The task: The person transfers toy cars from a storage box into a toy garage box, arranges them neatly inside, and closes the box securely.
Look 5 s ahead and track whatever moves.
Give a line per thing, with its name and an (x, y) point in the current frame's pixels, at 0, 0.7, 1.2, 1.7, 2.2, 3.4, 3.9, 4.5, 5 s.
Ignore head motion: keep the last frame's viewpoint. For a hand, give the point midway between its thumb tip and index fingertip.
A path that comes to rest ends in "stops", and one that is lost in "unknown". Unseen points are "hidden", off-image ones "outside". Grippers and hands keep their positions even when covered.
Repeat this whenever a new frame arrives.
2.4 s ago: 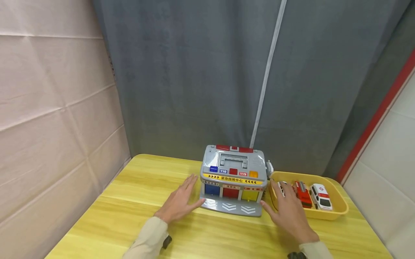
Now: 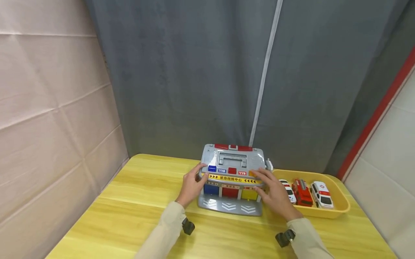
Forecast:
right hand: (253, 181) (253, 181) (253, 181) (253, 181) (253, 181) (268, 180) (279, 180) (296, 180) (313, 181)

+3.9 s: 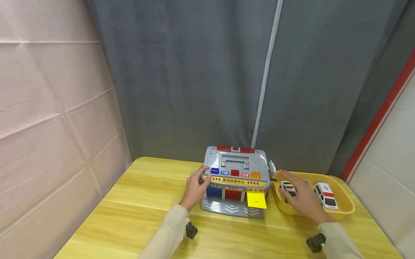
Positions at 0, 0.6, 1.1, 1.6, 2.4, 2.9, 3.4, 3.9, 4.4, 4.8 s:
white toy ambulance: (326, 196) (326, 196) (326, 196) (324, 192) (323, 189) (323, 187) (325, 186) (322, 189) (323, 189) (316, 189)
right hand: (282, 181) (299, 182) (316, 183) (325, 187) unknown

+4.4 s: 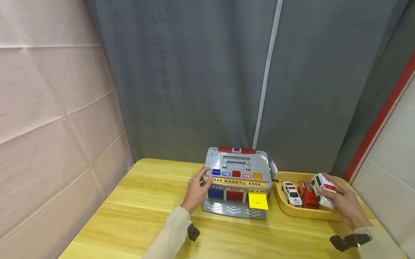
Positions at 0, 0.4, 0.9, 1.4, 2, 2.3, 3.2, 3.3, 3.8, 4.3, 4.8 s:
white toy ambulance: (325, 190) (319, 190) (308, 194) (297, 200) (290, 207) (291, 212) (283, 217) (281, 218) (277, 220) (269, 222) (261, 223)
right hand: (323, 180) (319, 183) (309, 192) (306, 202) (296, 215) (291, 223) (284, 232) (282, 233) (278, 235) (273, 238) (264, 236)

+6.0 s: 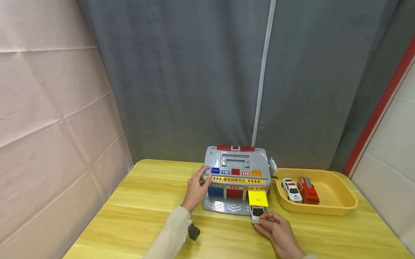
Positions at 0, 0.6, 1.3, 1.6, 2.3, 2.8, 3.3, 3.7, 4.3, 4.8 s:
right hand: (260, 221) (260, 223) (255, 221) (253, 220) (270, 213) (269, 198) (263, 191) (262, 187) stops

